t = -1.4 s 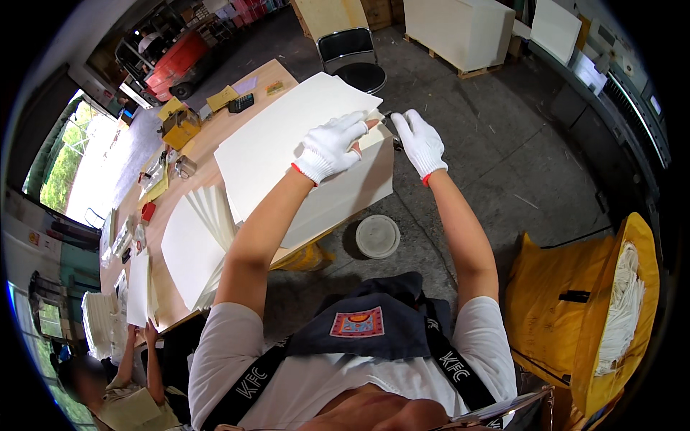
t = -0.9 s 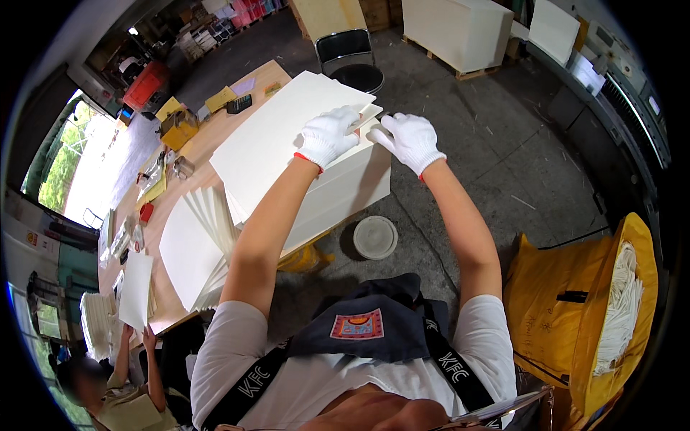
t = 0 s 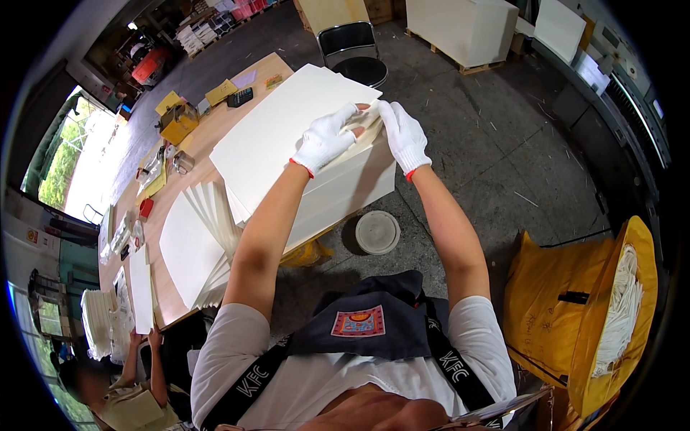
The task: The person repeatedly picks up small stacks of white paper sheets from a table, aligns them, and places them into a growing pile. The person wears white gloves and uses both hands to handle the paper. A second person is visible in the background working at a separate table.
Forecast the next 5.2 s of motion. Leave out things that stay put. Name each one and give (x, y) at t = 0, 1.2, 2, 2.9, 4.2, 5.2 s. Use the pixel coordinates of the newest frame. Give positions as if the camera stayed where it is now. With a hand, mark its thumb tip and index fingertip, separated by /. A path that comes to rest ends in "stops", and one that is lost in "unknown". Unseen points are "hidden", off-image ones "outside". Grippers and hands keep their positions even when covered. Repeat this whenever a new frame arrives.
right hand: (383, 107)/(384, 114) (384, 113)/(383, 109) (384, 112)/(386, 128) (395, 108)/(406, 119) (385, 110)/(387, 121) (384, 113)/(387, 120)

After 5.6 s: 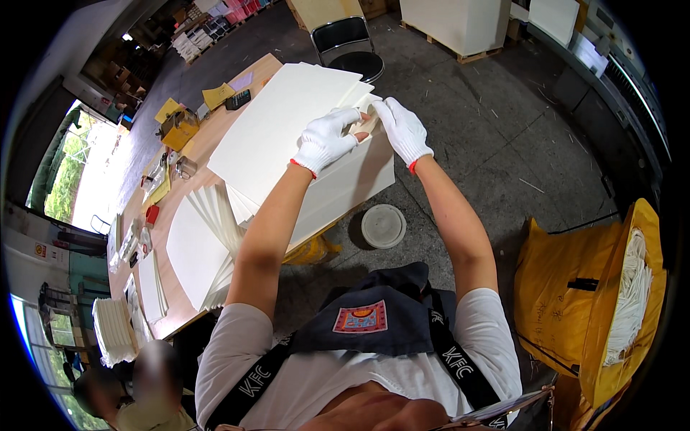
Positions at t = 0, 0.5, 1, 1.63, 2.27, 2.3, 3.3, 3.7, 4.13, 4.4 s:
fanned batch of white paper sheets: (279, 126) (280, 126) (280, 126) (278, 127) (268, 134) (267, 136) (197, 218) (183, 248) (188, 251) (187, 254)
left hand: (363, 135)/(365, 119) (354, 131)/(364, 122) (357, 134)/(363, 121) (354, 133)/(359, 109) (300, 216)/(301, 209) (300, 215)/(301, 208) (219, 286)/(216, 278) (200, 280)/(198, 280) (208, 281)/(206, 281) (208, 289)/(210, 294)
right hand: (377, 105)/(381, 111) (379, 124)/(393, 120) (379, 108)/(382, 125) (386, 96)/(383, 95) (304, 143)/(304, 143) (305, 143)/(305, 143) (269, 209)/(265, 202) (210, 248)/(220, 246) (221, 246)/(232, 246) (228, 249)/(230, 248)

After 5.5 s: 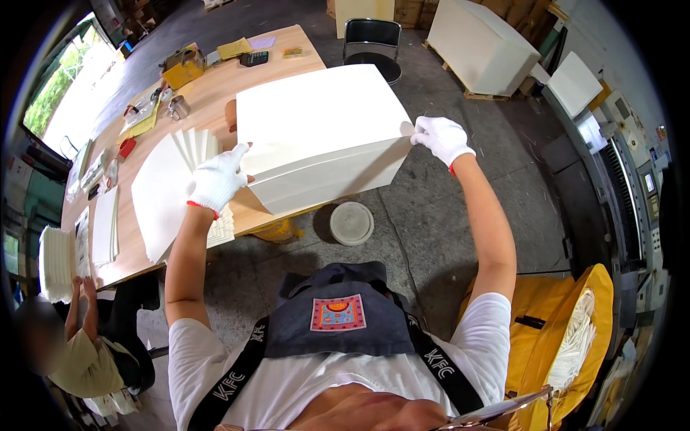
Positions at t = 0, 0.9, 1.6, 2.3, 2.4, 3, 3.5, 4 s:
left hand: (249, 180)/(248, 146) (373, 121)/(375, 113) (380, 130)/(385, 114) (385, 131)/(387, 117) (385, 131)/(387, 116) (385, 131)/(385, 118) (385, 126)/(389, 119) (384, 134)/(387, 119)
right hand: (414, 140)/(421, 137) (396, 129)/(418, 130) (411, 104)/(404, 118) stops

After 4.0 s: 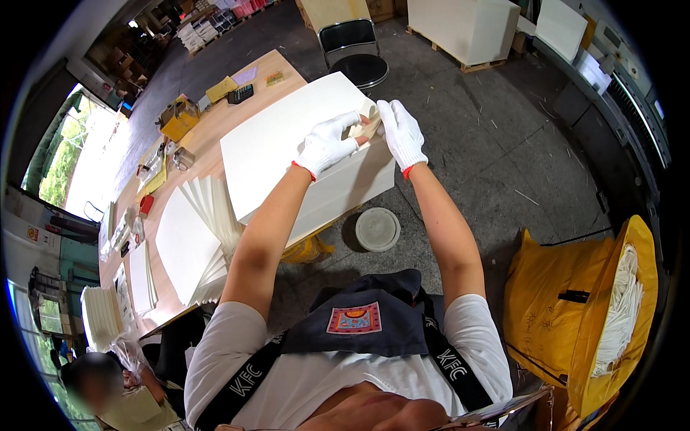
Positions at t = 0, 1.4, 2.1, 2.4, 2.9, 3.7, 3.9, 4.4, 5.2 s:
left hand: (362, 141)/(362, 123) (361, 135)/(364, 120) (363, 135)/(366, 122) (365, 134)/(369, 121) (360, 129)/(367, 119) (362, 146)/(377, 127) (358, 143)/(364, 128) (359, 131)/(364, 114) (363, 133)/(367, 119)

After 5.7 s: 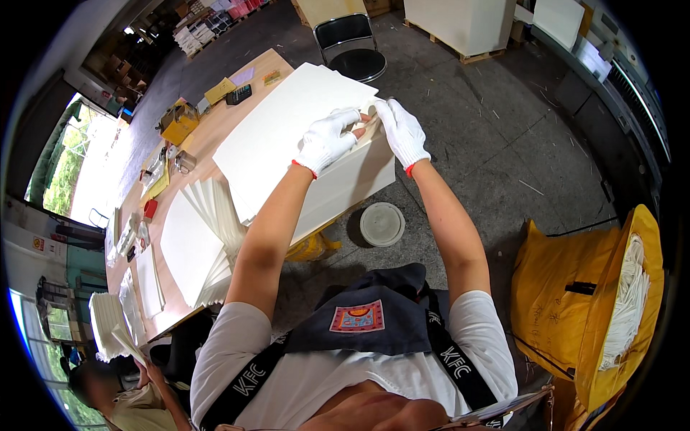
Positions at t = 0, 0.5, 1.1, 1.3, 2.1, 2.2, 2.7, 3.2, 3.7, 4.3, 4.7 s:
right hand: (379, 104)/(382, 112) (379, 105)/(380, 110) (380, 103)/(383, 117) (385, 118)/(398, 127) (374, 133)/(384, 123) (363, 160)/(368, 132) (361, 161)/(364, 129) (377, 129)/(395, 128) (378, 104)/(379, 119) (380, 107)/(382, 117) (378, 111)/(381, 115)

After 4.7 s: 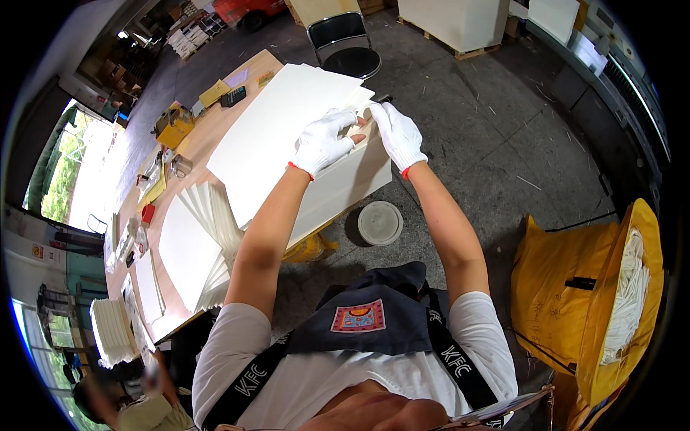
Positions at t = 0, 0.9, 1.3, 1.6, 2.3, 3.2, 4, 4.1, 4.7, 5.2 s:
fanned batch of white paper sheets: (277, 128) (277, 128) (278, 129) (279, 128) (267, 143) (313, 200) (169, 257) (170, 258) (173, 255) (177, 254)
left hand: (359, 137)/(361, 124) (359, 136)/(362, 123) (353, 130)/(363, 121) (360, 139)/(364, 122) (328, 202)/(333, 196) (291, 235)/(297, 223) (195, 285)/(195, 282) (197, 286)/(197, 282) (200, 299)/(198, 293) (256, 238)/(230, 205)

